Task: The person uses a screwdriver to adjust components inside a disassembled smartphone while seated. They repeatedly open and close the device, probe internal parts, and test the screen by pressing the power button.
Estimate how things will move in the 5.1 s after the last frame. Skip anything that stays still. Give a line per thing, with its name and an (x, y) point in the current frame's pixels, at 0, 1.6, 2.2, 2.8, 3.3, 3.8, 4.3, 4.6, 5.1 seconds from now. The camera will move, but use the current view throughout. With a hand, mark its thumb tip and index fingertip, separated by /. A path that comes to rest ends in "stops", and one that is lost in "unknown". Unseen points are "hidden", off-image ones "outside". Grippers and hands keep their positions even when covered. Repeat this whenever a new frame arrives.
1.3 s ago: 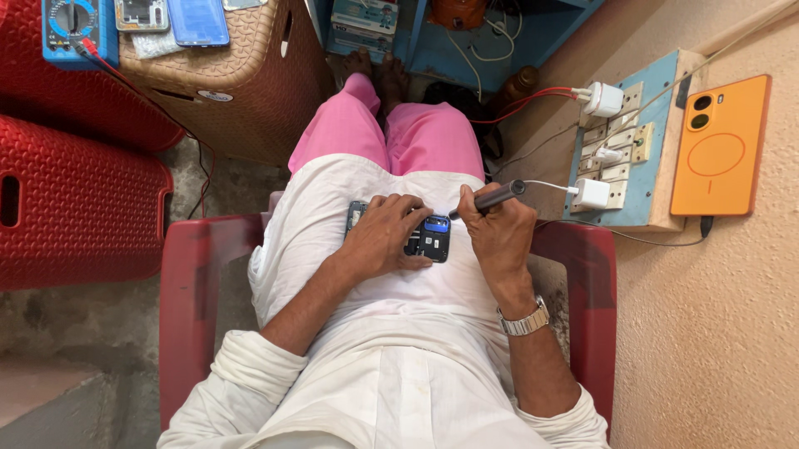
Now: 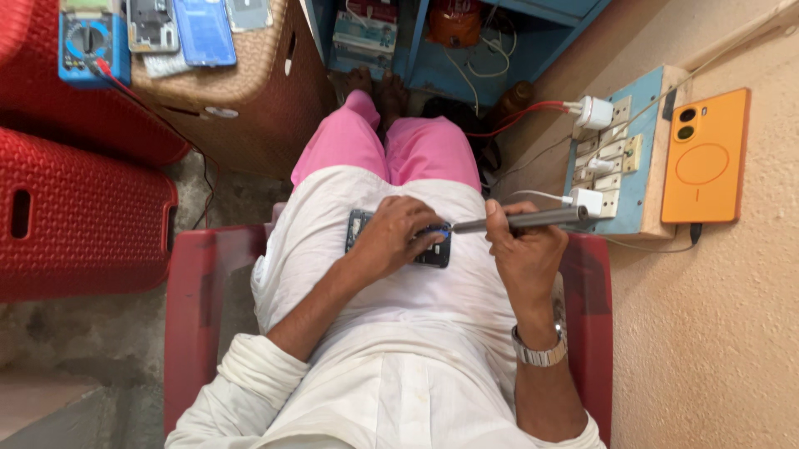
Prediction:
grey pen screwdriver: (522, 221) (540, 267) (512, 271) (506, 267) (487, 266) (487, 268) (494, 267) (503, 265) (511, 264)
left hand: (439, 241)/(438, 225) (444, 105)/(451, 67) (419, 276)/(429, 221) (421, 276)/(430, 223) (420, 278)/(433, 224) (421, 274)/(433, 222) (422, 274)/(433, 221) (424, 272)/(434, 219) (428, 274)/(439, 218)
right hand: (490, 202)/(493, 219) (519, 249)/(518, 253) (487, 250)/(489, 261) (480, 246)/(482, 258) (457, 247)/(466, 263) (457, 249)/(467, 266) (463, 248)/(472, 263) (476, 244)/(480, 257) (483, 243)/(487, 254)

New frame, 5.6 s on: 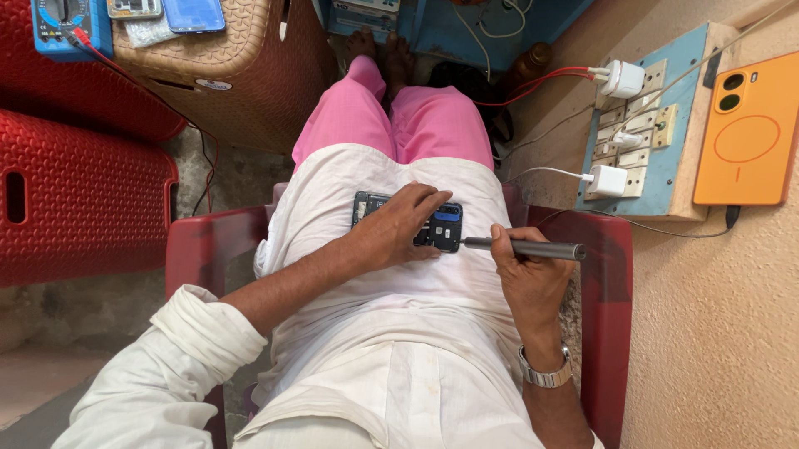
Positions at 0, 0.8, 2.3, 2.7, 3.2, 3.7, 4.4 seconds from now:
disassembled black smartphone: (407, 222) (407, 222) (395, 243) (400, 240) (408, 247) (415, 239) (358, 247)
grey pen screwdriver: (524, 247) (537, 251) (495, 235) (457, 225) (444, 222) (490, 215) outside
black motherboard cover: (446, 227) (446, 227) (446, 227) (440, 228) (442, 228) (480, 209) outside
left hand: (438, 257)/(449, 191) (446, 251)/(451, 221) unknown
right hand: (495, 226)/(497, 239) (506, 229)/(507, 239) (476, 242)/(475, 247) (428, 249)/(459, 220) (436, 244)/(457, 207) (488, 215)/(495, 203) outside

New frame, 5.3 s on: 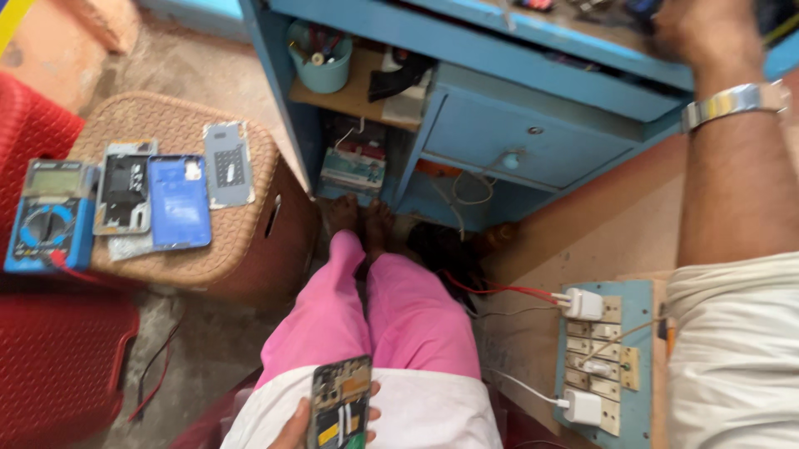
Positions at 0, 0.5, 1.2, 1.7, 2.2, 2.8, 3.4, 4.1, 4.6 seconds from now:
disassembled black smartphone: (340, 409) (368, 405) outside outside outside outside outside (359, 448) outside
left hand: (300, 390)/(356, 370) (393, 424)/(354, 346) outside/(344, 383) (364, 439)/(352, 397) (354, 431)/(363, 409) (355, 436)/(365, 412) (360, 437)/(366, 417) (361, 417)/(354, 400) outside/(372, 409)

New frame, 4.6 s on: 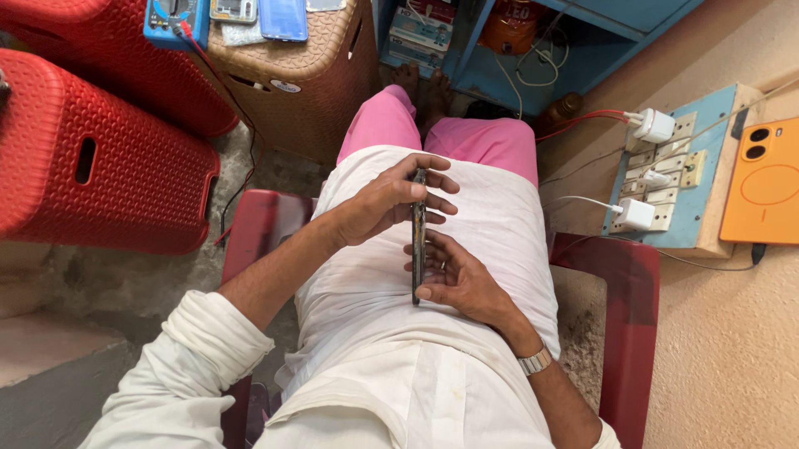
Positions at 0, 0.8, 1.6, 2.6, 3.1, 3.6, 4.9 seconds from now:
disassembled black smartphone: (418, 234) (425, 248) (438, 218) (443, 207) (444, 208) stops
left hand: (421, 190)/(448, 167) (422, 191)/(422, 173) (426, 165)/(433, 162) (431, 174)/(435, 129) (425, 199)/(435, 135) (424, 200)/(436, 135) (433, 182)/(442, 137)
right hand: (416, 295)/(417, 235) (427, 299)/(412, 245) (471, 252)/(419, 236) (476, 215)/(422, 213) (476, 223)/(424, 214) (476, 222)/(425, 214) (471, 227)/(435, 207)

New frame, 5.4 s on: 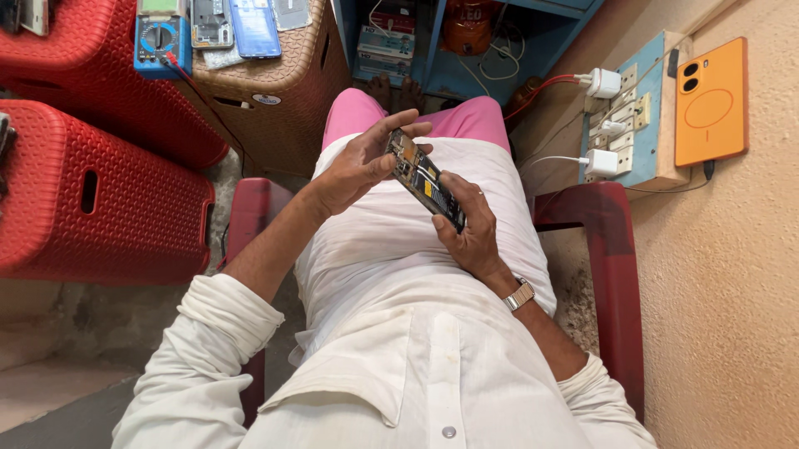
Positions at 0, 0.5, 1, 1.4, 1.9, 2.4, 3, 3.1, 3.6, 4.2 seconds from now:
disassembled black smartphone: (424, 181) (423, 186) (422, 185) (422, 186) (420, 185) (418, 188) (419, 186) (425, 180) (444, 174) (445, 172)
left hand: (398, 155)/(421, 105) (384, 139)/(419, 111) (386, 135)/(421, 111) (388, 133)/(423, 111) (388, 131)/(422, 110) (388, 134)/(422, 112) (388, 128)/(418, 109) (385, 119)/(415, 103) (400, 128)/(425, 114) (409, 143)/(418, 112)
right hand: (433, 215)/(447, 174) (426, 222)/(468, 173) (426, 222)/(456, 187) (426, 223)/(453, 197) (419, 227)/(449, 195) (417, 227)/(445, 195) (420, 225)/(444, 195) (434, 214)/(444, 190) (485, 178)/(430, 182) (486, 177)/(430, 177)

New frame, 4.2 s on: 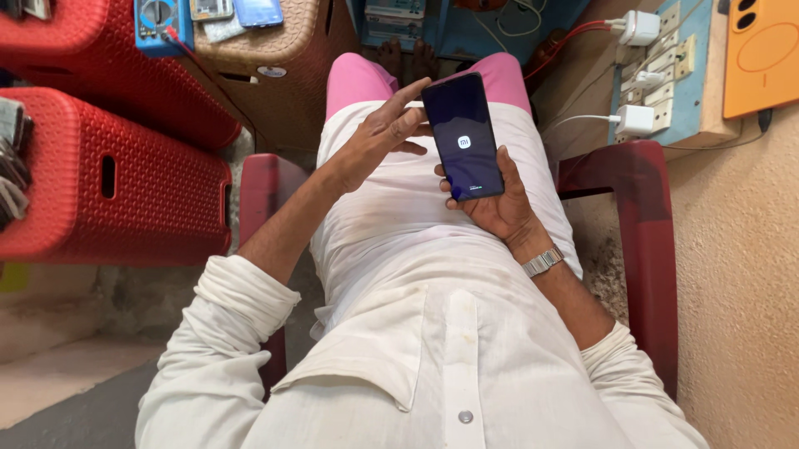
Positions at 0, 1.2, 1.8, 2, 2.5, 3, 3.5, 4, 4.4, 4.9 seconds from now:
disassembled black smartphone: (462, 137) (477, 132) (479, 134) (478, 134) (481, 126) (483, 126) (489, 124) stops
left hand: (420, 107)/(431, 73) (381, 100)/(367, 62) (330, 229)/(325, 230) (321, 249)/(316, 244) (395, 157)/(397, 125) (433, 95)/(436, 80) (458, 108)/(468, 61) (459, 115)/(465, 61) stops
right hand: (507, 140)/(446, 144) (515, 134)/(457, 137) (518, 140)/(462, 140) (517, 139)/(463, 139) (520, 131)/(466, 134) stops

